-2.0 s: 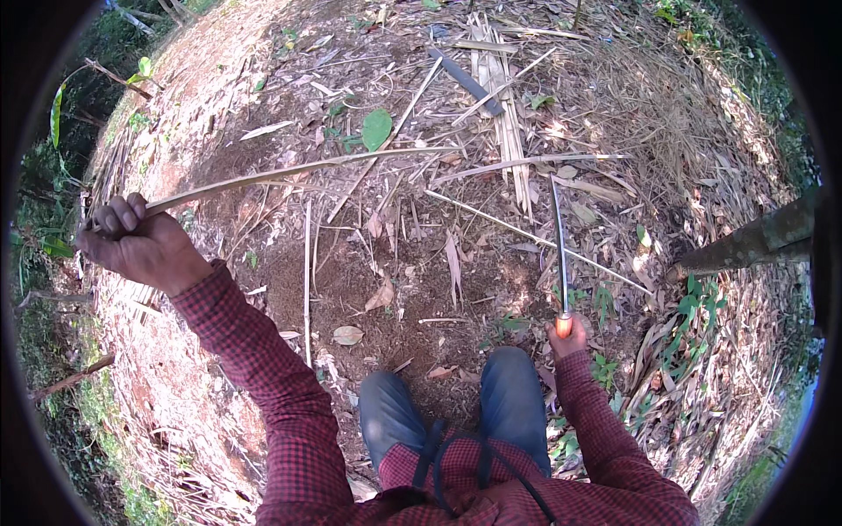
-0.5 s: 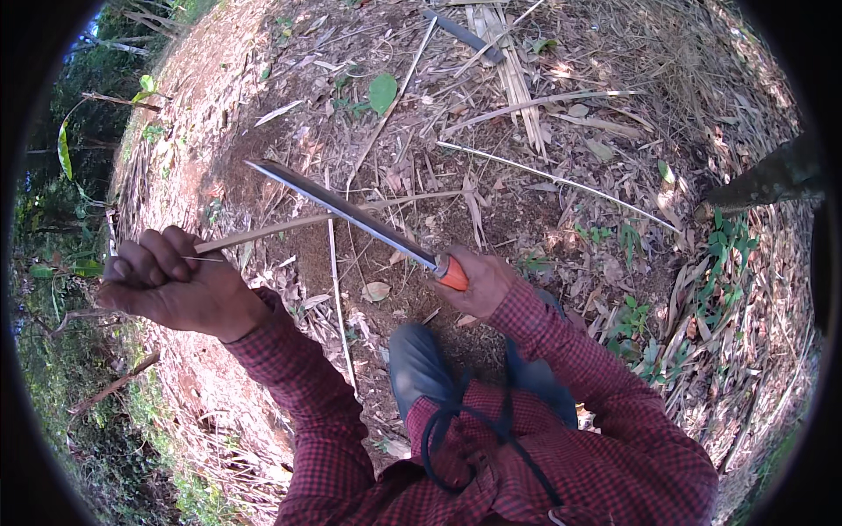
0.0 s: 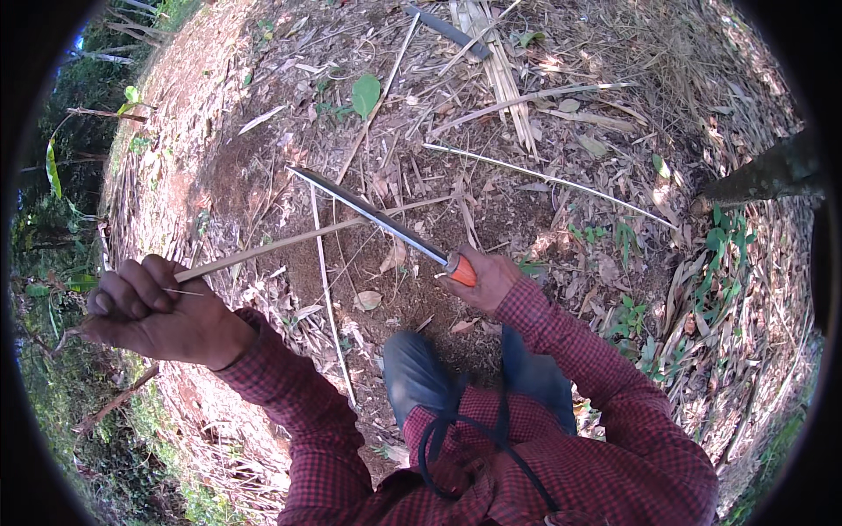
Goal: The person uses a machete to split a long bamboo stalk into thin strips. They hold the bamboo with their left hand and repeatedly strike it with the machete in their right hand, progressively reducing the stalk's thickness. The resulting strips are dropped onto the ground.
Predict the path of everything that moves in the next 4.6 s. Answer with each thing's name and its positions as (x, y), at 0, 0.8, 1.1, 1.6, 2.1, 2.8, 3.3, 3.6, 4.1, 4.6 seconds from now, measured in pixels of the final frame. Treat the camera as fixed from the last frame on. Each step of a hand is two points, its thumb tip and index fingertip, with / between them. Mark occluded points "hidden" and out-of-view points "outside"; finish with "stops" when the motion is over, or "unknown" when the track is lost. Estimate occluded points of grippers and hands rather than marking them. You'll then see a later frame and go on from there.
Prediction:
machete with orange handle: (384, 224) (435, 213) (466, 212) (490, 216) (349, 245) (422, 231) (437, 221) (473, 218) (501, 213) (377, 234)
long bamboo strip: (303, 237) (318, 212) (320, 197) (309, 193) (291, 259) (286, 291) (291, 253) (284, 238) (299, 218) (302, 243)
left hand: (87, 339)/(122, 314) (75, 284)/(111, 279) (67, 243)/(101, 247) (76, 221)/(100, 216) (110, 326)/(138, 296) (128, 351)/(167, 320) (118, 323)/(148, 294) (112, 303)/(143, 282) (119, 267)/(130, 234) (127, 303)/(142, 272)
right hand: (447, 286)/(458, 262) (480, 264)/(492, 247) (501, 257)/(513, 242) (515, 256)/(523, 257) (433, 317)/(451, 285) (464, 301)/(482, 279) (486, 276)/(503, 261) (504, 264)/(520, 252) (514, 251)/(524, 254) (444, 311)/(460, 283)

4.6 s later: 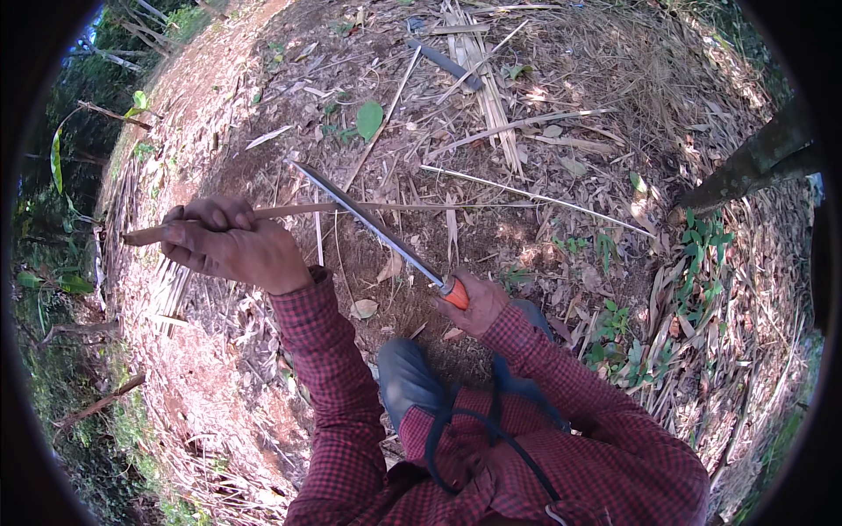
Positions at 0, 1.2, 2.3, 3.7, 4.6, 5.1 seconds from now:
machete with orange handle: (382, 233) (438, 231) (415, 227) (482, 231) (478, 199) (423, 243)
long bamboo strip: (335, 206) (369, 191) (351, 181) (370, 172) (389, 184) (407, 221)
left hand: (167, 235)/(187, 212) (154, 209)/(178, 205) (149, 185)/(182, 184) (410, 177)/(417, 181) (385, 222)/(394, 234) (403, 260)/(412, 271)
right hand: (441, 303)/(455, 279) (474, 282)/(487, 266) (469, 278)/(477, 260) (501, 271)/(512, 261) (520, 265)/(528, 242) (495, 257)/(490, 228)

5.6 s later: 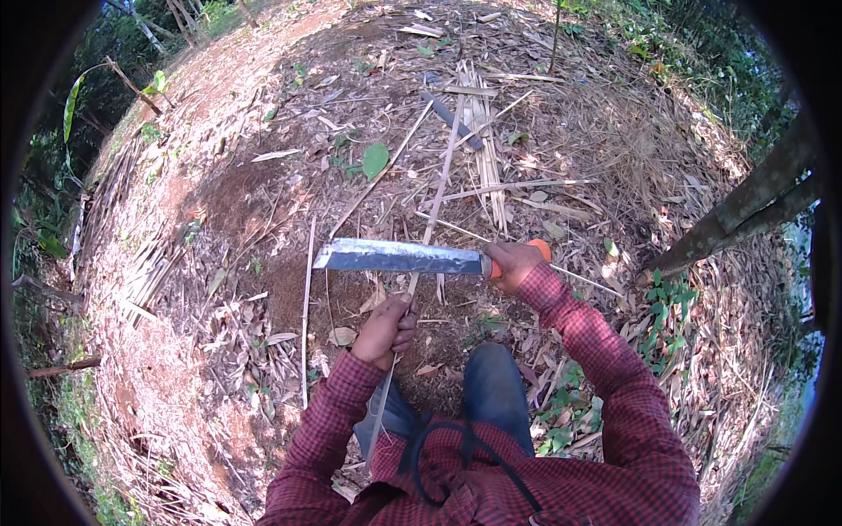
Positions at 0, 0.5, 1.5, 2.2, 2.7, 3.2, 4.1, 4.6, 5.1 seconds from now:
machete with orange handle: (428, 259) (436, 239) (474, 179) (434, 261) (516, 197) (513, 277) (547, 353) (548, 312) (472, 310)
long bamboo strip: (418, 266) (419, 266) (422, 300) (417, 269) (396, 303) (281, 300) (284, 321) stops
long pale bamboo strip: (521, 252) (521, 252) (521, 252) (521, 252) (521, 252) (521, 252) (521, 252) (484, 230) (439, 221)
flat tan bamboo strip: (513, 185) (513, 185) (513, 185) (513, 185) (513, 185) (513, 185) (513, 185) (498, 231) (511, 261)
left hand: (407, 296)/(413, 310) (406, 308)/(412, 319) (386, 366)/(390, 381) (376, 336)/(371, 339) (343, 405)/(341, 406) (288, 365)/(270, 356) (455, 238)/(456, 234) (398, 287)/(394, 281) (394, 331)/(405, 339)
right hand: (493, 277)/(489, 251) (496, 269)/(493, 243) (526, 227)/(533, 205) (491, 288)/(489, 262) (539, 249)/(547, 231) (529, 329)/(535, 323) (536, 397)/(544, 397) (532, 363)/(539, 359) (491, 369)/(507, 356)

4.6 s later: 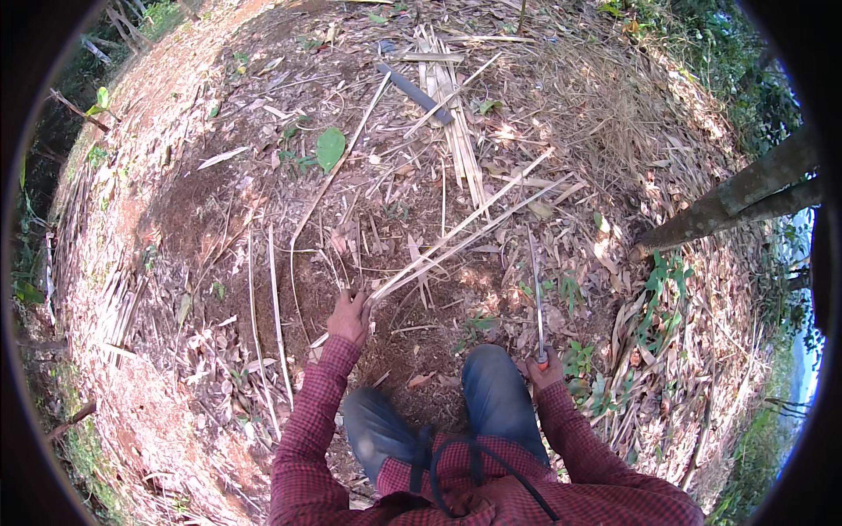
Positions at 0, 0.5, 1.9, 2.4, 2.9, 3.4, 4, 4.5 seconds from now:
machete with orange handle: (538, 302) (460, 328) (461, 272) (454, 265) (490, 207) (598, 126) (409, 352) (438, 286)
long pale bamboo strip: (460, 226) (408, 239) (468, 289) (472, 275) (471, 306) (456, 332) (426, 262) (437, 262)
flat tan bamboo strip: (480, 233) (524, 352) stops
left hand: (371, 303)/(365, 296) (376, 364)/(389, 368) (410, 414)/(426, 421) (414, 416)/(429, 423) (396, 462)/(411, 466) (364, 489)/(377, 490) (398, 371)/(401, 368) (398, 387)/(402, 383)
right hand: (527, 359)/(534, 353) (489, 389)/(504, 369) (504, 308)/(528, 280) (500, 301)/(522, 265) (530, 247)/(554, 225) (610, 161)/(623, 168) (448, 371)/(473, 338) (473, 315)/(502, 287)

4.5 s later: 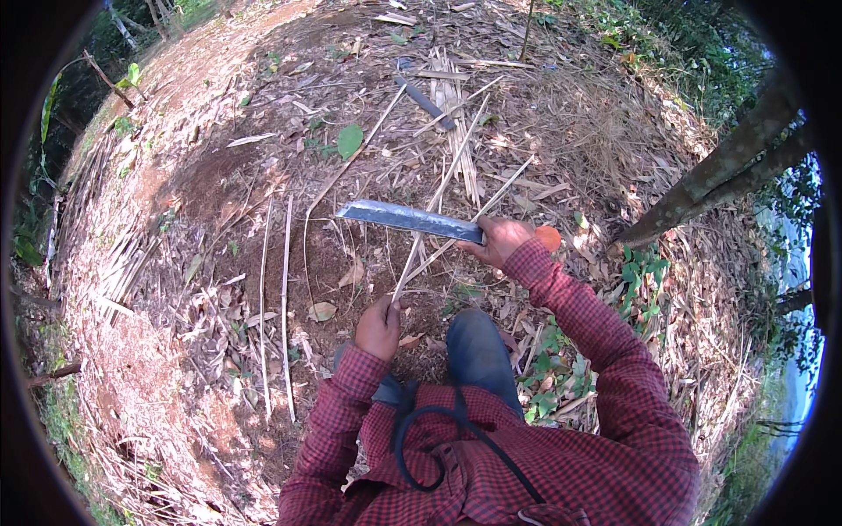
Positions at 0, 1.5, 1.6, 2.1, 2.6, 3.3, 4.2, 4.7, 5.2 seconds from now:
machete with orange handle: (437, 225) (540, 160) (549, 162) (567, 180) (430, 247) (429, 214) (424, 226) (428, 219) (479, 142)
long pale bamboo strip: (438, 195) (451, 254) (457, 262) (441, 247) (388, 218) (404, 222) (402, 227) (409, 219) (414, 227)
left hand: (396, 304)/(399, 306) (366, 383)/(371, 378) (369, 384)/(375, 380) (339, 387)/(347, 384) (376, 289)/(384, 298) (385, 296)/(396, 302) (376, 312)/(383, 326) (366, 329)/(362, 332) (351, 379)/(350, 386)
right hand: (463, 249)/(488, 234) (550, 184)/(568, 185) (561, 187)/(580, 189) (574, 198)/(589, 209) (472, 274)/(491, 255) (460, 241)/(481, 221) (455, 242)/(475, 227) (460, 235)/(481, 217) (500, 167)/(521, 159)

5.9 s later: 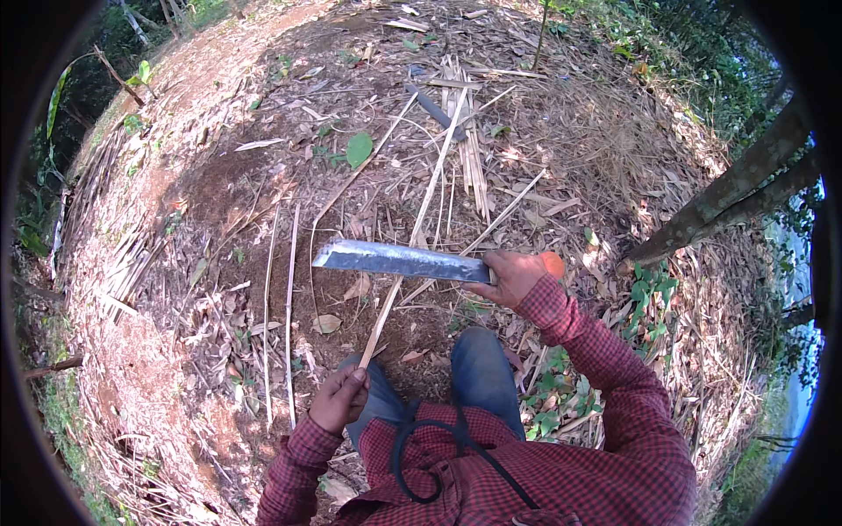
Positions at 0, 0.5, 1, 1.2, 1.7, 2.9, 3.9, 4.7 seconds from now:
machete with orange handle: (428, 264) (424, 263) (428, 252) (435, 240) (443, 216) (558, 171) (467, 214) (414, 276)
long pale bamboo strip: (417, 230) (414, 237) (425, 232) (433, 234) (432, 234) (242, 239) (342, 292) (394, 298)
left hand: (358, 375)/(364, 389) (366, 375)/(372, 390) (380, 370)/(382, 386) (381, 377)/(384, 392) (376, 383)/(381, 401) (283, 415)/(294, 425) (342, 296)/(334, 281) (388, 314)/(391, 326)
right hand: (472, 282)/(491, 260) (465, 283)/(485, 262) (475, 266)/(496, 249) (479, 266)/(500, 249) (487, 245)/(507, 230) (547, 192)/(555, 198) (498, 272)/(507, 255) (472, 290)/(471, 271)

